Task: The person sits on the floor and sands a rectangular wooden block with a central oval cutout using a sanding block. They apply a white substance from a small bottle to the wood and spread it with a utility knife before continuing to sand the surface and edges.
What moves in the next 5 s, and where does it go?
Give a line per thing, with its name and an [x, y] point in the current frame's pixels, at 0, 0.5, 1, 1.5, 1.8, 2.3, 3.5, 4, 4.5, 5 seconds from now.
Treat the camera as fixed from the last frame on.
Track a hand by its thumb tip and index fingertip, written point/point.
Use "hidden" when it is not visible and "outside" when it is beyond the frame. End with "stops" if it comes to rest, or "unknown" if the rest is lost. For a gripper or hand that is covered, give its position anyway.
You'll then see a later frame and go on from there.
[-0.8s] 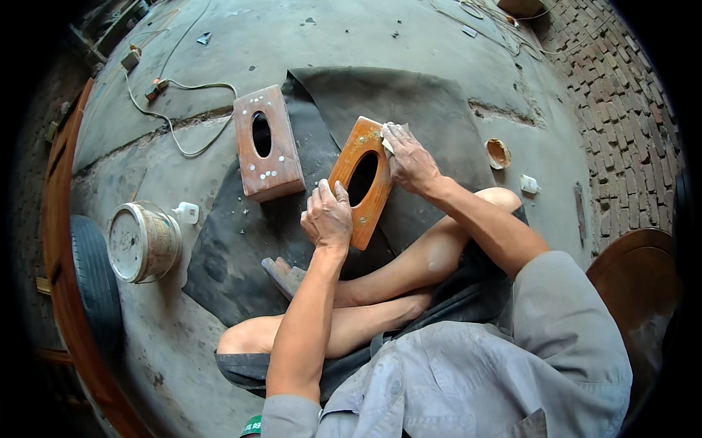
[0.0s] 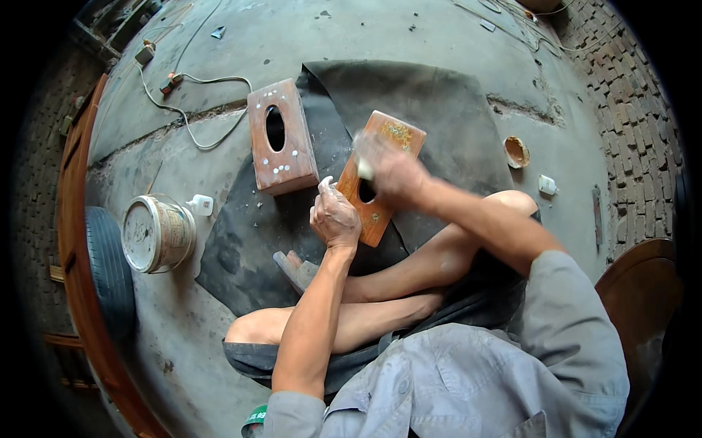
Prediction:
small white sanding pad: [364, 168] [360, 171] [400, 126] [382, 147] [374, 143] [388, 170] [393, 194] [396, 194] [408, 172] [376, 171]
right hand: [377, 167]/[364, 138] [375, 178]/[360, 147] [398, 152]/[390, 123] [389, 153]/[379, 120] [383, 161]/[373, 133] [405, 173]/[390, 141] [403, 196]/[403, 160] [408, 207]/[391, 177] [418, 174]/[394, 153] [378, 190]/[370, 161]

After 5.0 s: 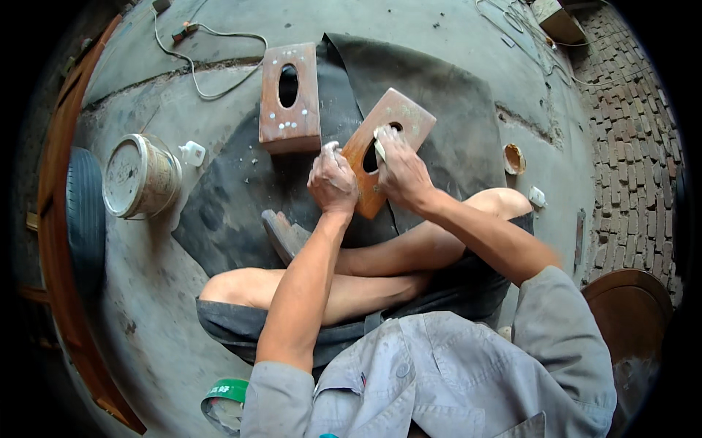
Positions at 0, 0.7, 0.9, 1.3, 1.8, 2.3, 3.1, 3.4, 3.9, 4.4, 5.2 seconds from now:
small white sanding pad: [380, 147] [410, 164] [384, 221] [395, 185] [385, 186] [375, 198] [378, 139] [377, 134] [363, 180] [379, 221] [362, 155]
left hand: [334, 152]/[333, 145] [332, 151]/[330, 146] [329, 152]/[327, 146] [330, 149]/[329, 144] [331, 152]/[330, 146] [331, 154]/[331, 148] [332, 153]/[329, 145] [320, 153]/[319, 148] [388, 204]/[327, 193] [371, 190]/[326, 180] [387, 183]/[328, 173]
right hand: [379, 165]/[375, 135] [420, 180]/[394, 152] [401, 208]/[374, 180] [408, 193]/[398, 159] [401, 197]/[396, 161] [385, 207]/[390, 173] [389, 154]/[381, 124] [389, 150]/[376, 119] [383, 174]/[353, 149] [385, 218]/[356, 192] [369, 168]/[348, 141]

